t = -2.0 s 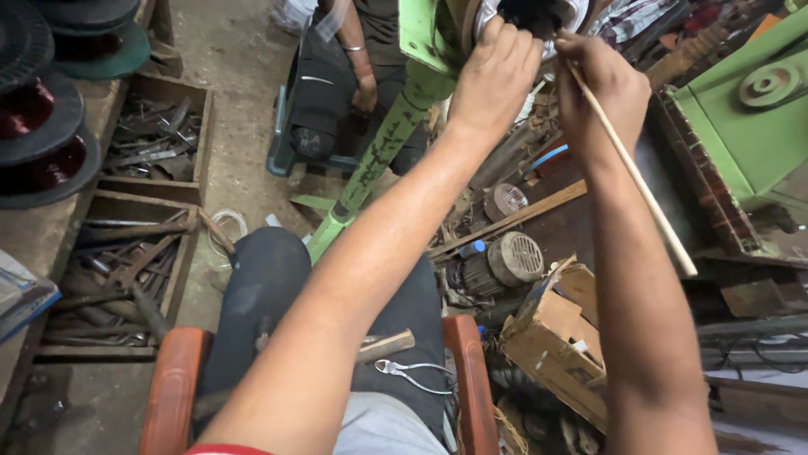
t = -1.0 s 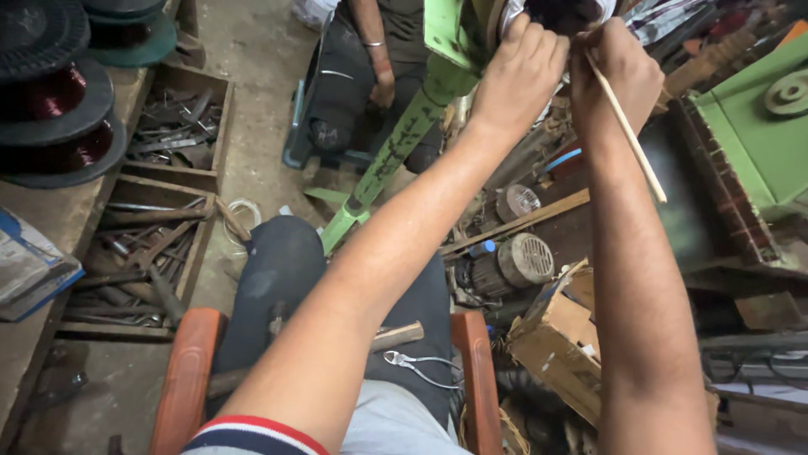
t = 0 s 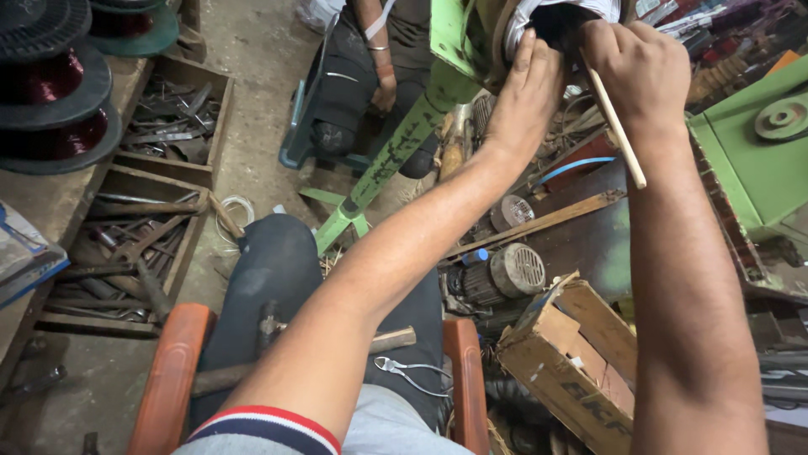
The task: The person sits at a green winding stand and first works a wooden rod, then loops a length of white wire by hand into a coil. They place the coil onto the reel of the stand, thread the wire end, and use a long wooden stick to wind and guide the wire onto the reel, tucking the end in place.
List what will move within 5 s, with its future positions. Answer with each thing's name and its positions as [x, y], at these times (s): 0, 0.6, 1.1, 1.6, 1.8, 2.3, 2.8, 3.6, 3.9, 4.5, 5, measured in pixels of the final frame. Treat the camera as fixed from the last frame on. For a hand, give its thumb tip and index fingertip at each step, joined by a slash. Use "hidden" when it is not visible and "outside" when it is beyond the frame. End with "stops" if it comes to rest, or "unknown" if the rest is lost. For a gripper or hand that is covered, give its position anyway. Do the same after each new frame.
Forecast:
thin wooden rod: [615, 123] [613, 110] [605, 96] [623, 135] [626, 120] hidden hidden hidden hidden hidden hidden
motor stator with white wire windings: [559, 23] [558, 24] [558, 24] [557, 21] [546, 20] [535, 13] [558, 21] [529, 9] [561, 17] [563, 36] [553, 36]
left hand: [543, 84]/[543, 40] [543, 84]/[543, 35] [541, 86]/[540, 39] [542, 73]/[553, 34] [543, 88]/[553, 36] [542, 90]/[547, 42] [549, 59]/[551, 31] [552, 82]/[571, 32] [538, 79]/[571, 28] [507, 57]/[522, 46] [505, 94]/[524, 44]
right hand: [604, 45]/[604, 48] [600, 45]/[603, 51] [599, 48]/[594, 52] [609, 27]/[601, 25] [587, 32]/[580, 19] [575, 12]/[572, 9] [650, 30]/[630, 16] [558, 33]/[568, 20] [586, 137]/[593, 126] [537, 94]/[552, 54] [514, 98]/[546, 63]

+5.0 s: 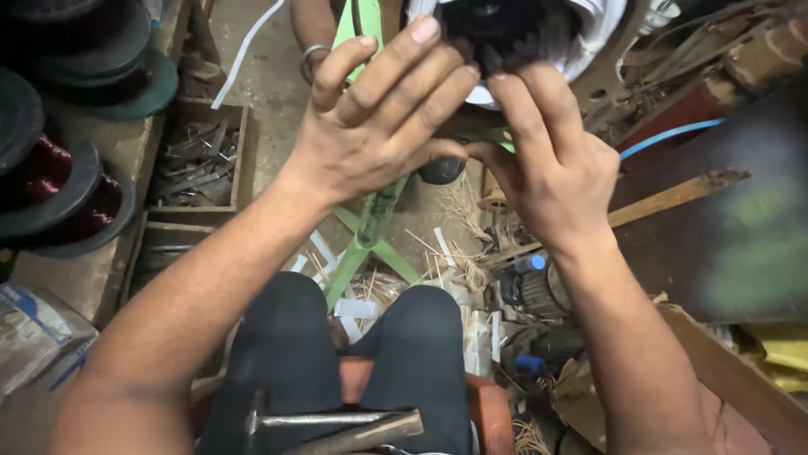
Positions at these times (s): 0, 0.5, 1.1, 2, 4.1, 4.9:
motor stator with white wire windings: [511, 38] [528, 35] [529, 59] [506, 70] [568, 100] [480, 82]
left hand: [449, 146]/[458, 66] [445, 124]/[466, 83] [456, 86]/[448, 71] [432, 147]/[452, 80] [543, 177]/[571, 158] [473, 160]/[468, 91]
right hand: [475, 140]/[503, 90] [509, 94]/[497, 83] [513, 118]/[504, 86] [461, 129]/[501, 87] [375, 403]/[378, 397] [382, 404]/[388, 397]

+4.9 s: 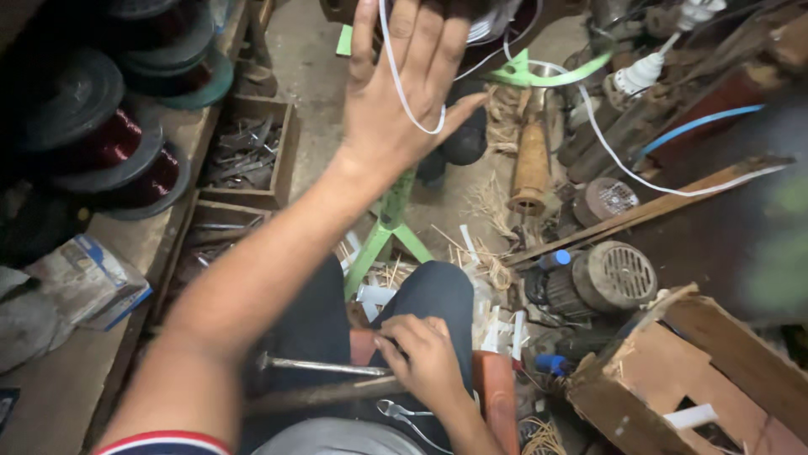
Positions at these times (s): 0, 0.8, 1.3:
motor stator with white wire windings: [467, 18] [464, 13] outside
left hand: [466, 100]/[454, 23] [452, 110]/[445, 28] [370, 88]/[379, 61]
right hand: [379, 342]/[386, 336] [381, 336]/[386, 327] [440, 147]/[414, 150]

